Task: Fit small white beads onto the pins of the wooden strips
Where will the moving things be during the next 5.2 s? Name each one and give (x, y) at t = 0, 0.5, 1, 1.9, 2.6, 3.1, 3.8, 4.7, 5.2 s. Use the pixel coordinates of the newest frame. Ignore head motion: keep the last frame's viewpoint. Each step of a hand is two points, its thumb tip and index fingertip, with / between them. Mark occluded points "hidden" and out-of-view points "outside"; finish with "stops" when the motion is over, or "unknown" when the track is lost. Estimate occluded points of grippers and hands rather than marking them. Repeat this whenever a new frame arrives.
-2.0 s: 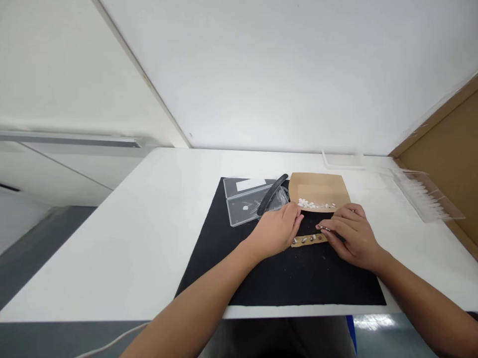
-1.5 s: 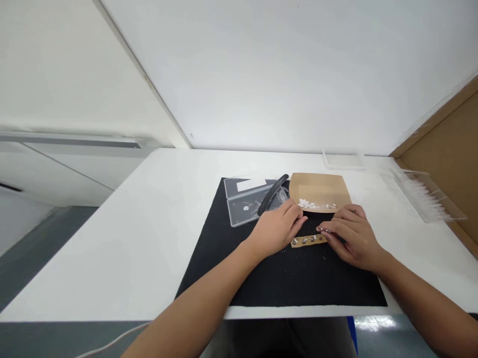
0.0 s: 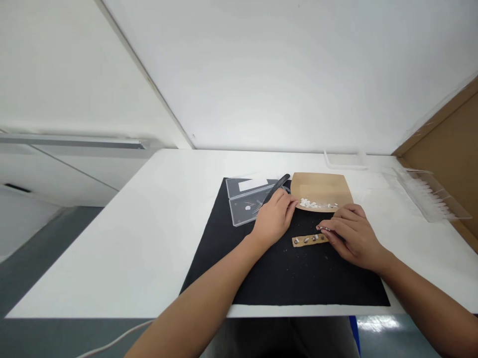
left hand: (296, 202)/(296, 204) (316, 232)/(319, 227) (320, 236)/(319, 231) (321, 239)/(324, 229) (314, 250)/(310, 237) (313, 246)/(308, 238) (313, 245)/(308, 238) (314, 244)/(308, 239) (312, 238)/(309, 240)
right hand: (325, 229)/(320, 229) (323, 231)/(318, 230) (322, 232)/(318, 231) (323, 231)/(322, 234) (334, 232)/(330, 231) (330, 237)/(323, 238) stops

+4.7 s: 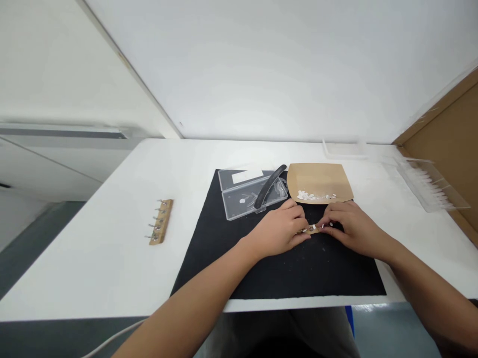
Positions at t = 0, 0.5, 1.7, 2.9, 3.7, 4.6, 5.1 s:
left hand: (311, 237)/(305, 232) (310, 232)/(306, 233) (308, 234)/(297, 229) (320, 230)/(317, 230) (320, 237)/(316, 240) (321, 226)/(315, 228) (319, 220)/(314, 225)
right hand: (322, 227)/(320, 228) (323, 226)/(321, 228) (323, 227)/(322, 227) (315, 242)/(313, 223) (322, 240)/(320, 251) (323, 229)/(318, 234) (326, 228)/(319, 230)

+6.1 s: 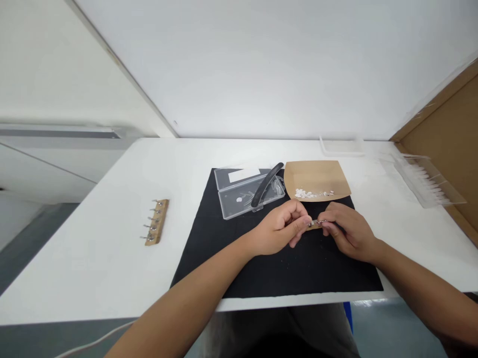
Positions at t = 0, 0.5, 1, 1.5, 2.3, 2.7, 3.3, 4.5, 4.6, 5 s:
left hand: (314, 219)/(304, 223) (318, 229)/(306, 237) (312, 235)/(302, 239) (306, 230)/(299, 234) (304, 209)/(300, 215) (305, 216)/(305, 217) (295, 200)/(290, 202) (302, 191)/(298, 193) (302, 191)/(298, 192) (301, 192)/(302, 195)
right hand: (324, 223)/(319, 228) (324, 227)/(318, 231) (323, 229)/(316, 234) (324, 225)/(317, 231) (346, 208)/(336, 212) (346, 206)/(335, 207) (341, 195)/(335, 192) (337, 196)/(333, 198) (333, 199)/(331, 200) (326, 205)/(325, 204)

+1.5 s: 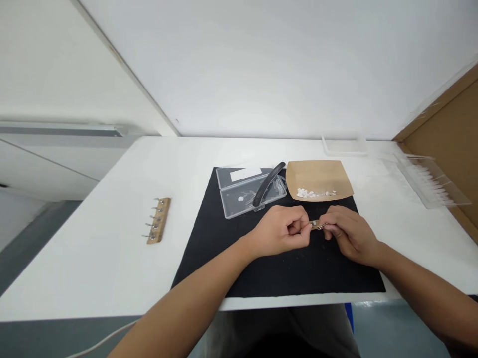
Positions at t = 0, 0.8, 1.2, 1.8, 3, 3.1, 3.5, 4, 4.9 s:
left hand: (308, 230)/(301, 234) (306, 210)/(302, 215) (307, 216)/(307, 217) (297, 200)/(292, 202) (304, 191)/(300, 193) (304, 191)/(300, 192) (303, 192)/(303, 194) (310, 230)/(301, 212) (302, 237)/(296, 227)
right hand: (326, 226)/(319, 232) (349, 209)/(339, 213) (349, 207)/(338, 207) (343, 196)/(337, 193) (339, 197)/(336, 198) (336, 200)/(333, 200) (328, 206)/(327, 204) (324, 211)/(323, 213) (304, 228)/(304, 226)

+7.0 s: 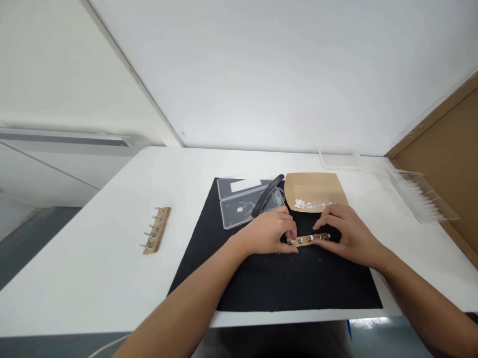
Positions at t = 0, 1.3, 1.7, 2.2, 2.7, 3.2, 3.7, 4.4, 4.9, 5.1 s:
left hand: (299, 253)/(293, 242) (297, 247)/(297, 246) (292, 244)/(298, 246) (292, 242)/(300, 248) (292, 246)/(300, 247) (289, 251)/(295, 243) (282, 249)/(290, 243) stops
right hand: (314, 241)/(315, 229) (319, 244)/(319, 239) (319, 244)/(319, 240) (319, 243)/(319, 240) (319, 243)/(320, 240) (324, 250)/(323, 239) (372, 189)/(372, 190) (361, 200)/(362, 193) (359, 197)/(361, 198) (361, 195)/(363, 197)

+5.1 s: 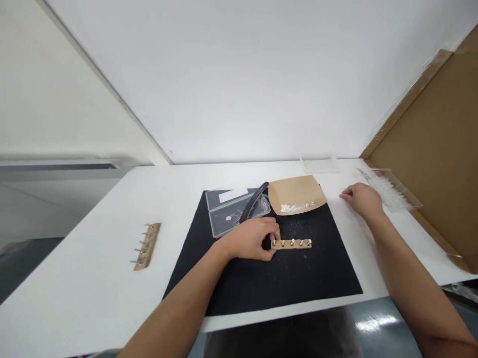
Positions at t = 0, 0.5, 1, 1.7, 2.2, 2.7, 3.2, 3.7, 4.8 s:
left hand: (271, 251)/(276, 245) (271, 252)/(277, 245) (291, 244)/(287, 234) (289, 237)/(291, 236) (288, 239)/(290, 240) (291, 239)/(292, 240) (289, 248)/(285, 233) (276, 249)/(276, 238) (282, 247)/(274, 250)
right hand: (343, 195)/(344, 196) (346, 194)/(346, 199) (306, 216)/(306, 218) (294, 237)/(292, 236) (296, 244)/(290, 239) (298, 238)/(295, 238) (299, 233)/(297, 233) (302, 228)/(299, 228) (283, 242)/(282, 243)

